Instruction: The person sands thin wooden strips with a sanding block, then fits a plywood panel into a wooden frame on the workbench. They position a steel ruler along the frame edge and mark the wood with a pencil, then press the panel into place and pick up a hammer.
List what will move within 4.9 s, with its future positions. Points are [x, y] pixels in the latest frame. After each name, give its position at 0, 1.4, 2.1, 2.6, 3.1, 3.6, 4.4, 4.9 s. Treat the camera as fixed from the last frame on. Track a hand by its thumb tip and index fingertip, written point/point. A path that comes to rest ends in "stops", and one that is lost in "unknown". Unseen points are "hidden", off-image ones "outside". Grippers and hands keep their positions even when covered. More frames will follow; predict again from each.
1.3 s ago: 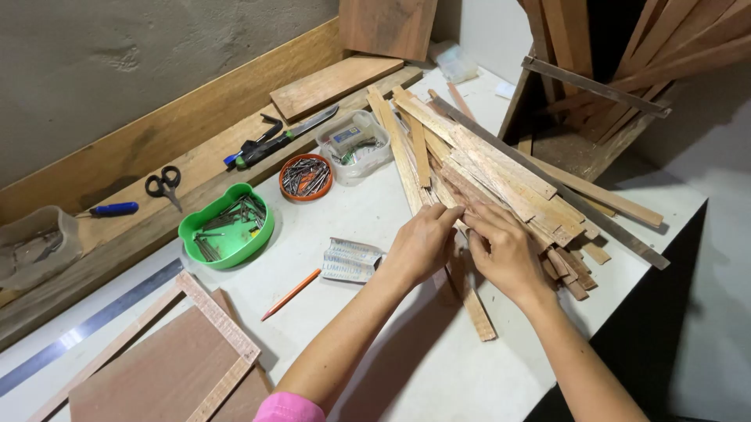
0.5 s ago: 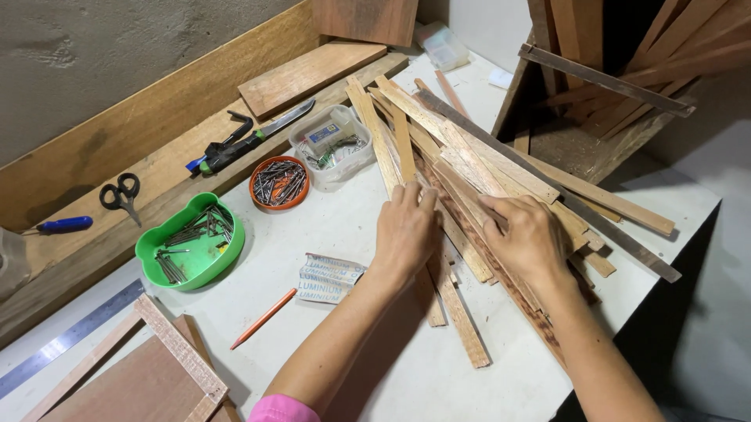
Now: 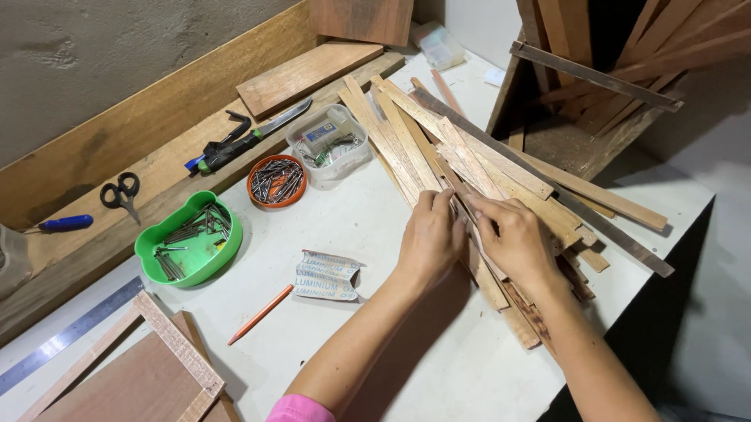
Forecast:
long thin wooden strip: hidden [414, 177] [366, 256] [310, 297] [206, 383] [187, 413] outside outside
sandpaper piece with printed backing: [327, 277] [327, 277] [322, 316] [318, 351] outside outside outside outside
left hand: [460, 220]/[447, 190] [406, 239]/[411, 212] [331, 288]/[337, 283] [303, 328]/[303, 320] outside/[179, 393] outside outside outside
right hand: [481, 217]/[471, 200] [456, 231]/[465, 203] [402, 287]/[399, 257] [358, 320]/[349, 294] [255, 395]/[237, 373] outside/[204, 412] outside outside

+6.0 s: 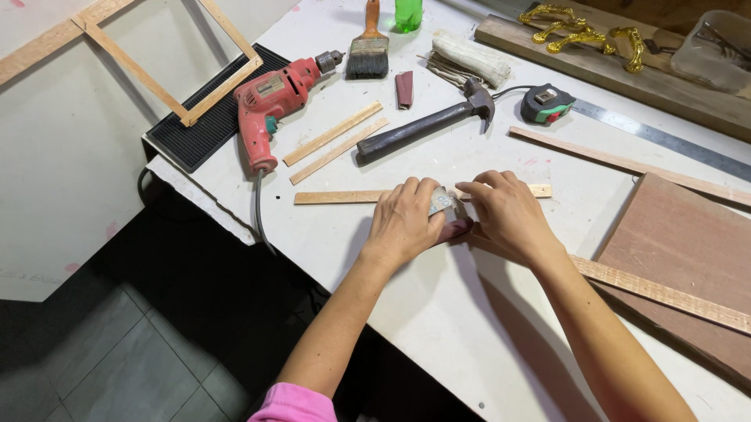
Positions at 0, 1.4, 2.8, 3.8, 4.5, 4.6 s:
sandpaper piece with printed backing: [441, 202] [441, 118] [427, 185] [371, 172] [428, 179] [429, 181]
rolled maroon sandpaper: [455, 229] hidden [426, 104] stops
left hand: [437, 215]/[433, 191] [420, 124]/[431, 111] [425, 195]/[419, 193] [375, 192]/[372, 180] [426, 193]/[413, 174] [420, 194]/[408, 176]
right hand: [476, 203]/[462, 188] [456, 119]/[450, 108] [438, 199]/[430, 191] [435, 200]/[420, 188] [441, 199]/[432, 193] [439, 198]/[430, 188]

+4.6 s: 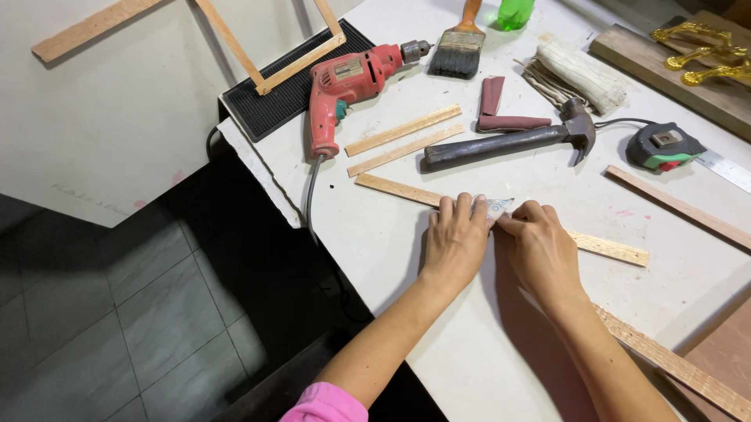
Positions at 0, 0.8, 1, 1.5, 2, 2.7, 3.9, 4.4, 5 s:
sandpaper piece with printed backing: [499, 209] [459, 195] [410, 184] [448, 192] [459, 196] [437, 192] [393, 182] [447, 199] [455, 200]
left hand: [485, 221]/[476, 197] [445, 215]/[450, 194] [404, 204]/[406, 183] [438, 216]/[448, 197] [442, 217]/[453, 205] [418, 207]/[430, 190] [396, 197]/[395, 183] [442, 215]/[444, 201] [440, 216]/[444, 204]
right hand: [507, 230]/[498, 217] [503, 230]/[483, 208] [506, 230]/[484, 208] [505, 232]/[483, 206] [487, 227]/[473, 204] [481, 235]/[463, 203] [483, 225]/[464, 204] [477, 225]/[463, 205] [476, 227]/[466, 206]

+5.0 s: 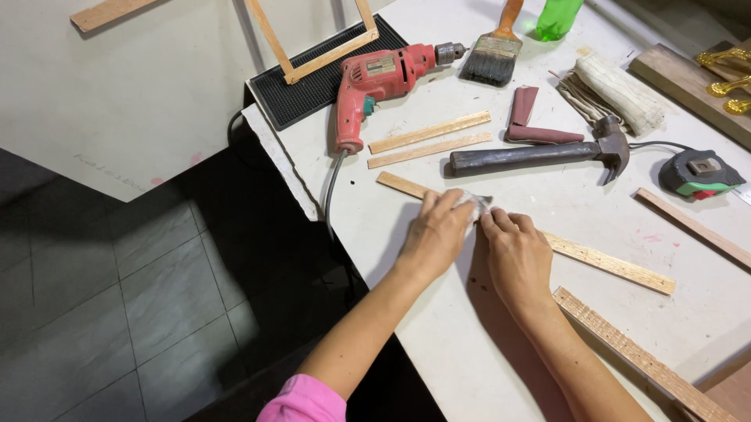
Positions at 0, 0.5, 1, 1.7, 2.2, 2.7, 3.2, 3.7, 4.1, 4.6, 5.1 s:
sandpaper piece with printed backing: [478, 204] [404, 175] [437, 187] [442, 187] [423, 179] [434, 190] [486, 205] [413, 178] [463, 194] [439, 179] [475, 202]
left hand: [460, 219]/[465, 207] [402, 189]/[406, 179] [427, 201]/[437, 195] [436, 202]/[440, 198] [424, 190]/[421, 177] [436, 209]/[437, 202] [483, 225]/[486, 211] [406, 190]/[411, 184] [462, 212]/[465, 206] [438, 197]/[433, 182] [466, 219]/[469, 216]
right hand: [497, 233]/[488, 211] [500, 230]/[487, 211] [499, 230]/[487, 209] [499, 231]/[489, 209] [502, 232]/[490, 205] [506, 230]/[490, 213] [505, 231]/[491, 211] [503, 225]/[491, 210] [506, 227]/[492, 210] [500, 227]/[488, 206] [496, 243]/[515, 213]

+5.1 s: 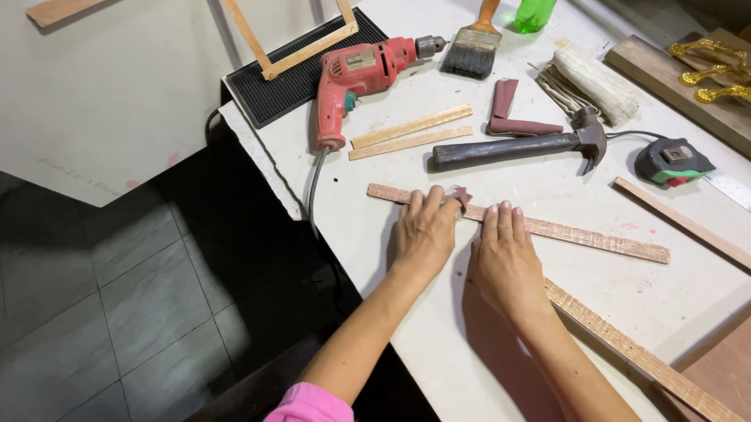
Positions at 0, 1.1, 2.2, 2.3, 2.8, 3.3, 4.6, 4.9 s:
sandpaper piece with printed backing: [459, 198] [406, 180] [476, 201] [459, 195] [450, 195] [386, 182] [442, 196] [435, 196]
left hand: [451, 215]/[453, 211] [402, 194]/[406, 186] [469, 216]/[468, 213] [449, 213]/[451, 211] [446, 210]/[445, 209] [383, 197]/[384, 192] [439, 213]/[442, 202] [432, 212]/[433, 201]
right hand: [481, 238]/[498, 208] [495, 237]/[502, 204] [483, 233]/[496, 201] [485, 234]/[497, 200] [491, 238]/[489, 202] [506, 231]/[490, 202] [505, 228]/[493, 212] [510, 226]/[495, 207]

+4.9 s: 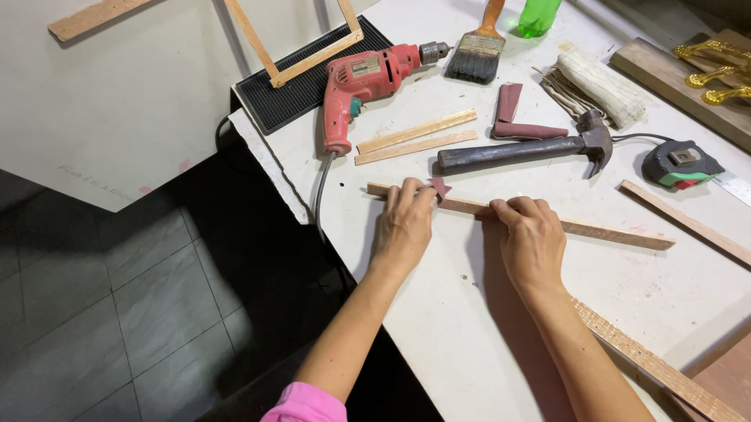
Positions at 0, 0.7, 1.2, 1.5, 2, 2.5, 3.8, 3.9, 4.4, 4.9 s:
long thin wooden strip: [520, 217] [508, 210] [500, 206] [496, 207] [490, 206] [484, 203] [478, 205] stops
sandpaper piece with printed backing: [437, 190] [491, 197] [506, 209] [532, 201] [588, 210] [527, 198] [610, 208] [586, 207] [574, 207] [510, 203]
left hand: [434, 206]/[435, 195] [478, 202]/[485, 189] [492, 207]/[503, 197] [492, 210]/[499, 205] [488, 208]/[496, 206] stops
right hand: [510, 218]/[495, 201] [504, 228]/[520, 184] [504, 235]/[524, 194] [499, 233]/[521, 199] [548, 231]/[575, 212] [503, 239]/[519, 202] [601, 241]/[604, 211] [581, 242]/[581, 212] [564, 238]/[566, 207] [512, 239]/[515, 202]

